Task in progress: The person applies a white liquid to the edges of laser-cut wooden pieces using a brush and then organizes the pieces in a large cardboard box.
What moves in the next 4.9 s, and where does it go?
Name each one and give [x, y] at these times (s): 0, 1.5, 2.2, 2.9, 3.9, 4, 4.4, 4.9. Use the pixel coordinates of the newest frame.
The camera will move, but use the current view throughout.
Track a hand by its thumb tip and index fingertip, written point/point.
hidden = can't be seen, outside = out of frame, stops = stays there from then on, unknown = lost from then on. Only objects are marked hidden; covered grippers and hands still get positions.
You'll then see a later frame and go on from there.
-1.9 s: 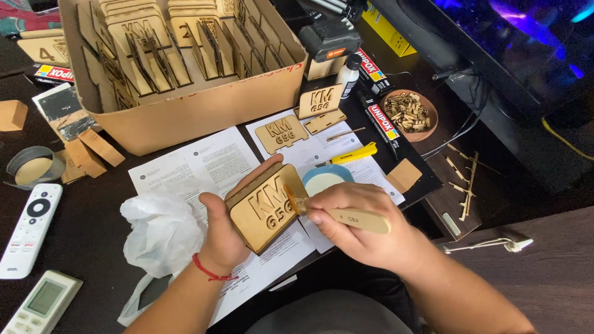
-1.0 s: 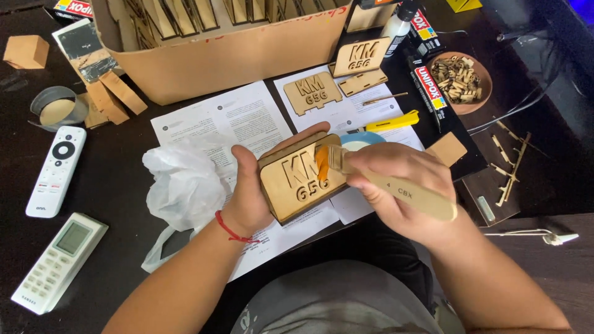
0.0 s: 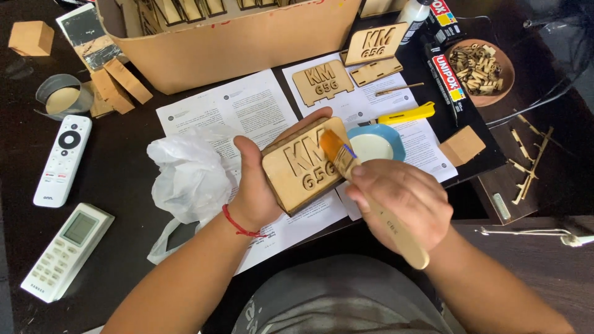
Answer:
wooden-handled paintbrush: [373, 199] [385, 214] [373, 224] [373, 211] [400, 103] [375, 113] [382, 131] [413, 133]
wooden KM 656 stand: [306, 164] [310, 172] [309, 168] [311, 168] [314, 183] [315, 185] [317, 188] [321, 188]
left hand: [239, 137]/[329, 115] [241, 140]/[337, 121] [236, 134]/[334, 119] [243, 137]/[334, 117] [260, 162]/[340, 131] [264, 163]/[334, 136] [268, 166]/[342, 136] [260, 160]/[347, 136]
right hand: [346, 196]/[361, 183] [355, 204]/[363, 189] [352, 208]/[354, 210] [347, 203]/[357, 199] [368, 128]/[354, 137] [350, 137]/[339, 147] [360, 156]/[350, 156] [379, 161]/[358, 155]

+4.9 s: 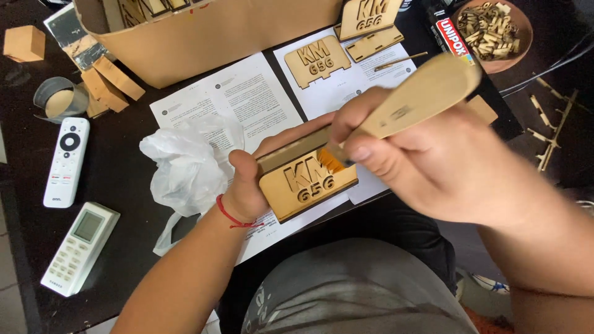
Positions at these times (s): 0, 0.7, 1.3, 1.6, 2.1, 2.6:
wooden-handled paintbrush: [394, 113] [343, 130] [337, 112] [339, 122] [376, 153] [370, 191]
wooden KM 656 stand: [307, 178] [294, 176] [299, 178] [296, 178] [293, 162] [291, 155]
left hand: [236, 154]/[335, 120] [232, 148]/[335, 115] [239, 152]/[328, 122] [236, 149]/[324, 122] [219, 140]/[321, 105] [211, 135]/[311, 97]
right hand: [356, 147]/[340, 140] [314, 155]/[311, 155] [301, 139]/[308, 150] [302, 148]/[307, 156] [344, 161]/[338, 142] [349, 189]/[343, 181]

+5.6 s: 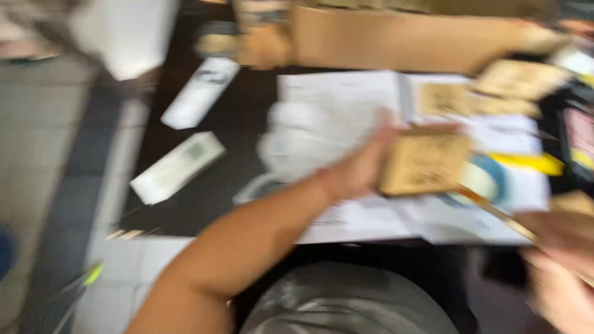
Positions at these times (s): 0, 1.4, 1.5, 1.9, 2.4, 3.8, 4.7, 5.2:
wooden-handled paintbrush: [520, 228] [514, 249] [557, 231] [588, 227] [551, 246] [578, 226] [515, 244] [503, 292]
wooden KM 656 stand: [425, 162] [482, 167] [481, 168] [483, 168] [471, 170] [480, 176] [483, 170] [495, 170]
left hand: [384, 111]/[457, 130] [418, 138]/[484, 122] [415, 137]/[484, 123] [416, 141]/[483, 122] [410, 124]/[489, 132] [416, 139]/[491, 133] [412, 147]/[482, 121] [432, 150]/[483, 119]
right hand: [535, 249]/[527, 226] [505, 255]/[503, 246] [543, 222]/[544, 221] [563, 206]/[564, 212] [535, 247]/[530, 229] [549, 199]/[555, 197] [505, 226]/[490, 227] [484, 285]/[476, 277]

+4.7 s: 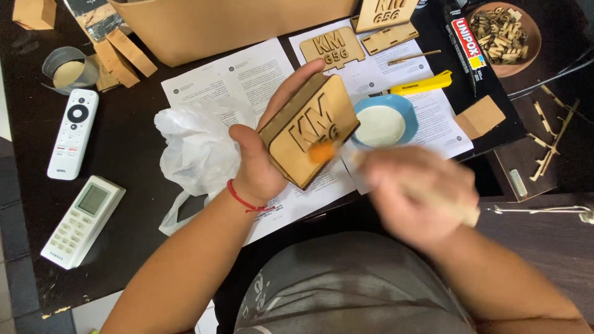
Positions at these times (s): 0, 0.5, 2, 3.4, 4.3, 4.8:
wooden-handled paintbrush: [392, 182] [382, 243] [471, 117] [469, 126] [461, 124] [449, 111]
wooden KM 656 stand: [310, 130] [314, 128] outside outside stops
white plastic bag: [200, 151] [200, 151] [200, 151] [200, 151] [148, 138] [147, 146]
left hand: [233, 131]/[319, 67] [252, 128]/[320, 65] outside [149, 79]/[148, 101] [143, 104]/[151, 99] outside
right hand: [378, 168]/[369, 173] [364, 244]/[356, 237] [477, 109]/[477, 107] [473, 135]/[487, 126] [455, 131]/[456, 117] [459, 123]/[453, 111]

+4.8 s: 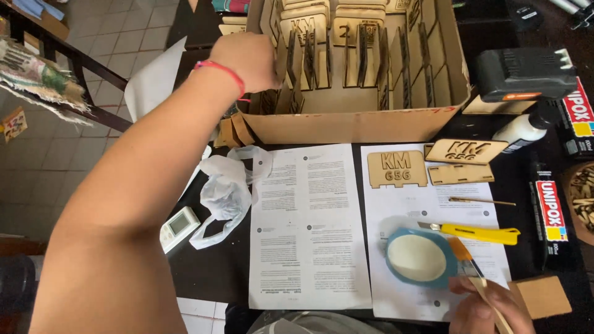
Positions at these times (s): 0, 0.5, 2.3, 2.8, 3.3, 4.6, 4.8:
wooden-handled paintbrush: [481, 288] hidden [467, 297] [464, 298] [462, 299] [489, 309] [489, 308]
wooden KM 656 stand with QR code: [355, 58] [355, 58] [355, 58] [355, 58] [352, 65] [287, 174] [283, 207]
left hand: [278, 83]/[260, 81] [260, 77]/[263, 80] [315, 8]/[322, 24] [354, 37]/[341, 51] [343, 49]/[334, 59] [234, 217]/[225, 224] [227, 233]/[218, 228]

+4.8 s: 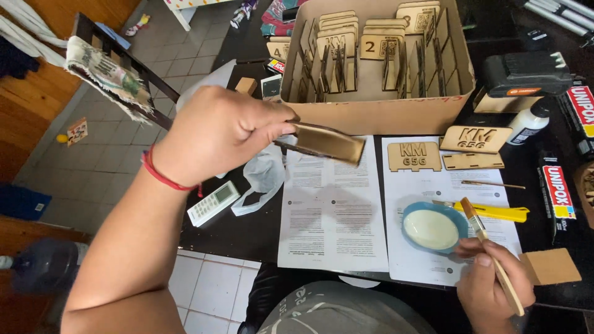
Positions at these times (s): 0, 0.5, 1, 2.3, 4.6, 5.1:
wooden-handled paintbrush: [492, 255] [492, 255] [491, 255] [487, 244] [469, 268] hidden
wooden KM 656 stand with QR code: [320, 143] [311, 188] [305, 118] [402, 78] [408, 73] [408, 73]
wooden KM 656 stand: [391, 67] [391, 67] [391, 67] [391, 67] [396, 43] [371, 94]
left hand: [291, 125]/[284, 126] [283, 172]/[291, 172] [269, 98]/[274, 101] [382, 89]/[372, 82] [388, 17]/[395, 20] [378, 75]/[374, 80]
right hand: [484, 254]/[484, 244] [484, 252]/[486, 246] [483, 255]/[484, 246] [486, 268]/[494, 248] [480, 274]/[463, 282] unknown

